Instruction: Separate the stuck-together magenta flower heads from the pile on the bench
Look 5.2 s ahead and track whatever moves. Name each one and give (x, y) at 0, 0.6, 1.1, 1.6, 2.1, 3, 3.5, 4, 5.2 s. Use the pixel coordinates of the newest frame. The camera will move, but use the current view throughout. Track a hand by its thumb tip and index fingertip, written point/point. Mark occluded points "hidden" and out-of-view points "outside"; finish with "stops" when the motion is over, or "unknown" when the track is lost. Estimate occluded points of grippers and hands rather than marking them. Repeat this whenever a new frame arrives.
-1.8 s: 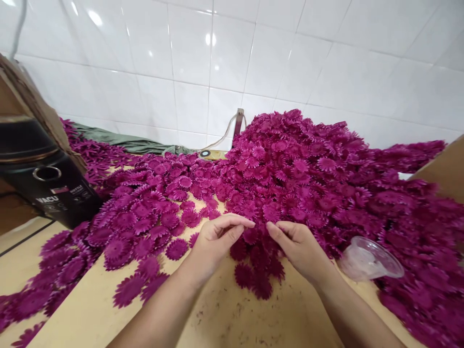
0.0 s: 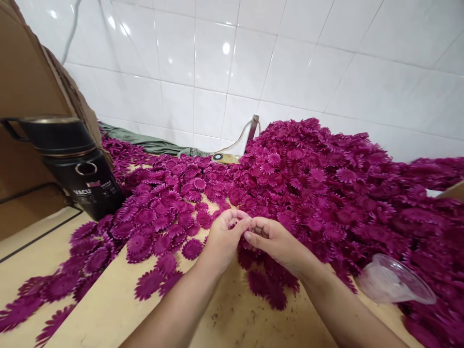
small stack of magenta flower heads: (245, 226) (247, 220) (256, 216) (235, 198) (197, 183) hidden hidden hidden hidden
bunch of magenta flower heads: hidden hidden hidden hidden hidden (249, 211) (244, 218) (243, 216) (270, 240)
left hand: (254, 218)/(247, 219) (254, 225)/(255, 216) (255, 217)/(253, 213) (244, 226)/(249, 221) (253, 237)/(255, 226) (244, 218)/(244, 209) (247, 219)/(248, 217) (243, 214)/(238, 212) (290, 240)/(267, 252)
right hand: (243, 233)/(247, 236) (280, 210)/(283, 203) (267, 212)/(268, 217) (237, 192)/(233, 194) (194, 183)/(196, 178) (250, 204)/(252, 215) (243, 225)/(239, 223) (268, 218)/(274, 234) (275, 245)/(266, 234)

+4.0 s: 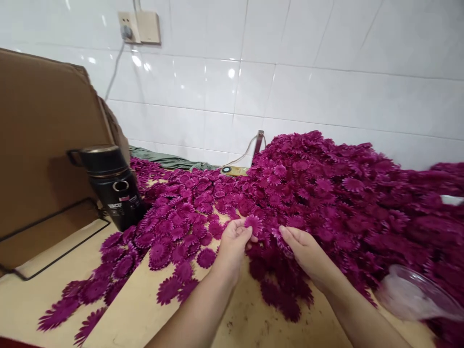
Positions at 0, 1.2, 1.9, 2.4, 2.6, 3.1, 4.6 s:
bunch of magenta flower heads: (253, 225) (280, 248) (272, 240) (296, 239) (290, 241) (299, 242) (315, 241)
magenta flower head: hidden hidden (323, 232) (302, 233) hidden hidden hidden
left hand: (253, 223)/(248, 222) (298, 247)/(277, 260) (284, 241)/(270, 243) (304, 243)/(300, 235) (276, 225)/(280, 229) (301, 246)/(301, 238) (317, 241)/(309, 231)
right hand: (277, 227)/(284, 244) (285, 253)/(276, 242) (324, 230)/(317, 228) (298, 232)/(295, 244) (296, 247)/(289, 244) (305, 233)/(305, 249) (323, 233)/(330, 254)

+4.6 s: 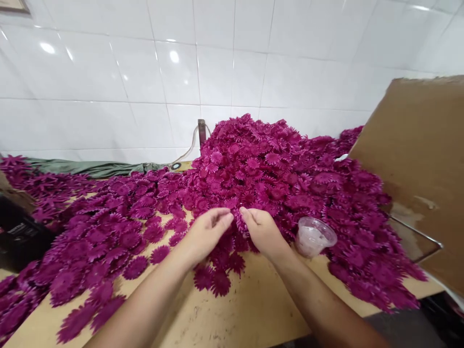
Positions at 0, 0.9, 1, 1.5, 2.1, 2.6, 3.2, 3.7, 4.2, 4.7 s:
bunch of magenta flower heads: (236, 218) (225, 222) (228, 219) (218, 225) (216, 226) (221, 221) (215, 222) (214, 224) (215, 223) (210, 226)
left hand: (235, 218)/(233, 211) (235, 215)/(227, 222) (233, 211)/(225, 225) (229, 217)/(224, 227) (226, 219)/(216, 232) (226, 216)/(225, 218) (225, 215)/(217, 222) (225, 223)/(223, 219) (220, 213)/(220, 222) (216, 213)/(215, 211)
right hand: (241, 209)/(248, 226) (237, 203)/(237, 194) (224, 219)/(220, 211) (249, 200)/(246, 190) (247, 197)/(247, 200) (222, 211)/(228, 222) (219, 220)/(218, 206) (242, 200)/(237, 197) (212, 227)/(208, 216) (207, 234)/(207, 226)

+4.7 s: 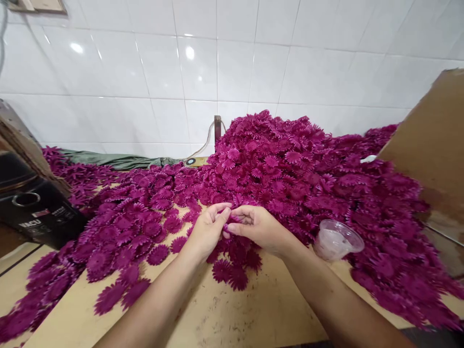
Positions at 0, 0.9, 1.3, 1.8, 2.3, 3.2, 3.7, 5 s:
bunch of magenta flower heads: (230, 221) (229, 227) (225, 219) (231, 219) (228, 219) (223, 221) (221, 227) (230, 222)
left hand: (236, 209)/(234, 206) (237, 210)/(235, 208) (239, 222)/(233, 206) (236, 214)/(233, 206) (232, 214)/(229, 214) (229, 213)/(223, 230) (228, 222)/(226, 229) (232, 221)/(235, 226)
right hand: (228, 228)/(227, 221) (226, 228)/(232, 226) (252, 204)/(250, 195) (237, 216)/(236, 212) (226, 222)/(226, 211) (221, 222)/(217, 218) (242, 206)/(244, 211) (238, 206)/(238, 201)

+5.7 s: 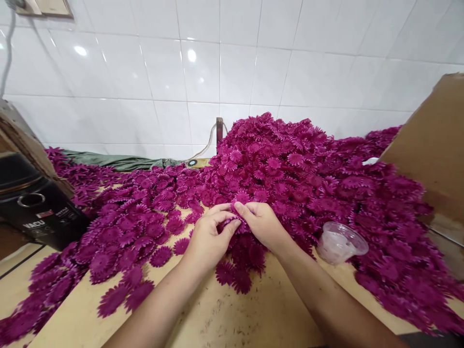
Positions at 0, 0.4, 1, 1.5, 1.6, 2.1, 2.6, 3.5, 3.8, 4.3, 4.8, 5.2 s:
bunch of magenta flower heads: (235, 218) (216, 214) (226, 222) (217, 226) (208, 222) (227, 229) (223, 227) (226, 228) (226, 233) (232, 232) (226, 232) (218, 227)
left hand: (238, 220)/(241, 222) (225, 212)/(224, 216) (232, 213)/(228, 230) (223, 221)/(214, 234) (221, 219)/(212, 231) (229, 224)/(224, 236) (231, 216)/(221, 233) (227, 222)/(219, 237) (233, 224)/(221, 234) (233, 226)/(224, 237) (233, 220)/(220, 237) (227, 222)/(215, 232)
right hand: (235, 203)/(251, 220) (250, 192)/(259, 208) (224, 221)/(226, 217) (266, 188)/(265, 185) (258, 195)/(259, 188) (253, 200)/(252, 203) (223, 226)/(225, 227) (251, 202)/(251, 205) (247, 207)/(247, 201) (252, 205)/(245, 206) (224, 233)/(224, 231) (262, 201)/(263, 203)

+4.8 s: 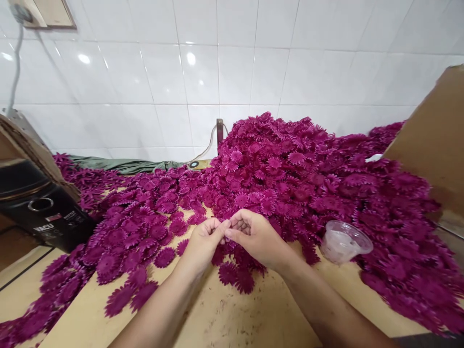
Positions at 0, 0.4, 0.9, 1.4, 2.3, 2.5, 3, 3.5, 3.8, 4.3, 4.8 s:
bunch of magenta flower heads: (228, 232) (220, 227) (233, 225) (229, 230) (217, 230) (222, 223) (233, 215) (238, 219) (239, 218) (242, 209) (183, 191)
left hand: (234, 220)/(222, 237) (228, 222)/(217, 232) (242, 223)/(242, 227) (237, 216)/(224, 238) (221, 212)/(215, 239) (231, 221)/(228, 219) (241, 224)/(229, 226) (239, 225)/(232, 232) (238, 223)/(234, 223) (242, 209)/(244, 213) (183, 195)/(187, 191)
right hand: (226, 234)/(226, 231) (263, 200)/(264, 203) (239, 228)/(232, 224) (225, 233)/(225, 232) (236, 217)/(239, 220) (247, 208)/(251, 219) (231, 224)/(237, 224) (233, 226)/(233, 223) (239, 218)/(243, 224) (259, 205)/(264, 218) (269, 204)/(265, 200)

